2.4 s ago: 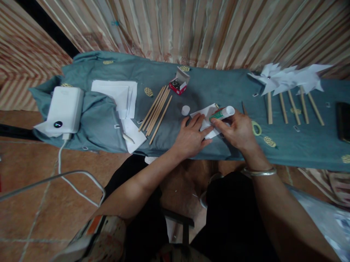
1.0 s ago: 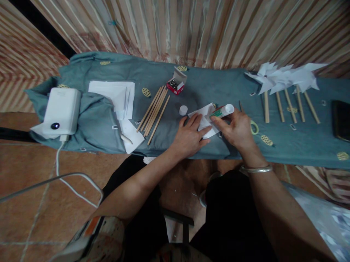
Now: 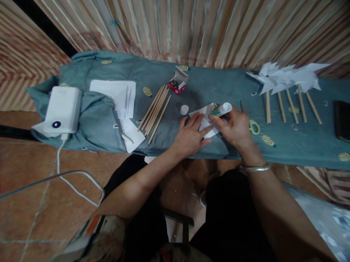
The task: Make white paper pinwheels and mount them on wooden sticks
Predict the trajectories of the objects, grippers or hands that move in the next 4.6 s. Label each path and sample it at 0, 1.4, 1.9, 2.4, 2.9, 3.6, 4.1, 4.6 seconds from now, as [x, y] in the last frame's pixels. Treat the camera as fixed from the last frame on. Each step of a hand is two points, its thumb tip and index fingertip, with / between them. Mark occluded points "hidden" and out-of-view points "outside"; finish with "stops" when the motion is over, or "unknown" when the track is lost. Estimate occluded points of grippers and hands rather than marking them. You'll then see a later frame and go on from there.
green and white glue stick: [220, 111] [247, 108] [247, 113] [215, 113] [209, 114] [216, 110] [237, 110] hidden
white glue stick cap: [184, 110] [184, 110] [184, 110] hidden hidden [183, 109] [199, 117] [211, 140]
white paper square with diagonal cuts: [205, 121] [214, 121] [220, 122] [220, 122] [220, 122] [220, 122] [220, 122] [213, 120]
left hand: [210, 140]/[212, 127] [210, 140]/[211, 128] [205, 130]/[205, 121] [207, 124]/[198, 107] [206, 116]/[198, 108] [185, 114]/[185, 104] [201, 122]/[203, 116] [211, 143]/[215, 138]
right hand: [210, 116]/[213, 113] [248, 103]/[247, 108] [248, 107]/[245, 112] [219, 113]/[225, 113] [211, 113]/[212, 112] [222, 110]/[223, 112] [233, 113]/[242, 111] unknown

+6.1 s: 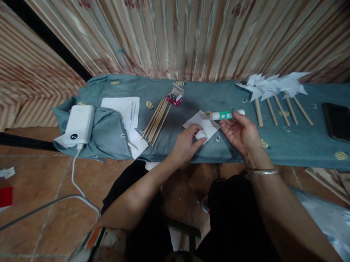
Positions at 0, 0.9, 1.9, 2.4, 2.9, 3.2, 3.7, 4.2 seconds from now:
green and white glue stick: [227, 115] [218, 123] [221, 119] [215, 121] [216, 122] [218, 124] [216, 127] [201, 127]
white glue stick cap: [200, 134] [197, 128] [196, 120] [197, 117] [199, 119] [201, 121] [200, 126] [187, 128]
left hand: [206, 139]/[205, 132] [202, 133]/[202, 124] [199, 121]/[194, 118] [197, 118]/[197, 116] [202, 121]/[199, 116] [204, 124]/[201, 118] [205, 130]/[201, 124] [196, 131]/[195, 124]
right hand: [231, 112]/[232, 116] [221, 122]/[223, 123] [226, 123]/[230, 120] [222, 124]/[224, 121] [221, 124]/[223, 121] [223, 123]/[222, 122] [219, 126]/[218, 125] [212, 125]/[210, 123]

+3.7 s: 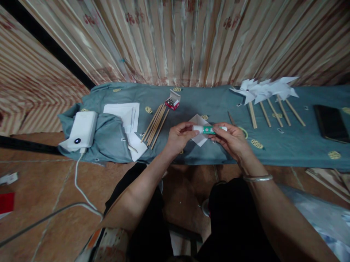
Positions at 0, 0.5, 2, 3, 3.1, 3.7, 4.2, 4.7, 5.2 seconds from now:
green and white glue stick: [211, 130] [197, 130] [174, 125] stops
white glue stick cap: [196, 129] [184, 131] [166, 130] stops
white paper square with diagonal cuts: [199, 131] [199, 131] [200, 129] [202, 139] stops
left hand: [200, 133]/[197, 127] [192, 133]/[191, 127] [196, 143]/[196, 143] [202, 152]/[203, 153] [202, 152]/[203, 150] [200, 151]/[203, 151] [199, 148]/[203, 149] stops
right hand: [213, 128]/[213, 128] [206, 128]/[205, 126] [211, 141]/[204, 134] [206, 150]/[204, 151] [206, 149]/[204, 150] [205, 147]/[204, 147] [206, 147]/[205, 147] [206, 147]/[204, 147] [209, 147]/[202, 143]

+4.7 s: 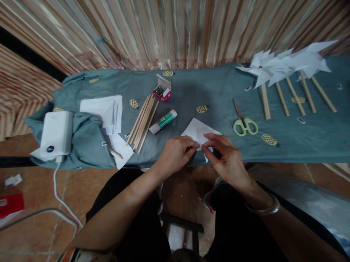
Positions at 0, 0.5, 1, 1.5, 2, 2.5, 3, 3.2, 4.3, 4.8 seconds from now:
left hand: [195, 149]/[201, 150] [195, 148]/[200, 151] [195, 148]/[201, 149] [195, 152]/[201, 150] [187, 144]/[193, 144] [200, 158]/[198, 154] [197, 158]/[196, 156] [197, 158]/[196, 157] [196, 159]/[201, 157] [195, 157]/[201, 156]
right hand: [205, 148]/[202, 148] [207, 148]/[199, 143] [207, 150]/[195, 143] [209, 149]/[197, 142] [218, 144]/[212, 134] [218, 149]/[209, 142] [210, 155]/[206, 151] [206, 158]/[205, 153] [203, 151]/[202, 153] [203, 151]/[202, 152]

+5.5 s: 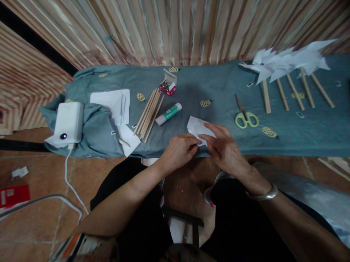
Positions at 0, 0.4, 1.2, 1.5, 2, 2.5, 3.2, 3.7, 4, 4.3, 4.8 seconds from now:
left hand: [197, 146]/[204, 146] [197, 148]/[202, 147] [198, 143]/[198, 139] [204, 147]/[203, 143] [204, 147]/[202, 145] [201, 150]/[200, 149] [201, 150]/[208, 143] [203, 151]/[207, 149] stops
right hand: [207, 143]/[197, 138] [206, 146]/[195, 139] [216, 137]/[210, 131] [216, 138]/[213, 138] [223, 137]/[216, 134] [213, 147]/[209, 146] [210, 142]/[207, 144] stops

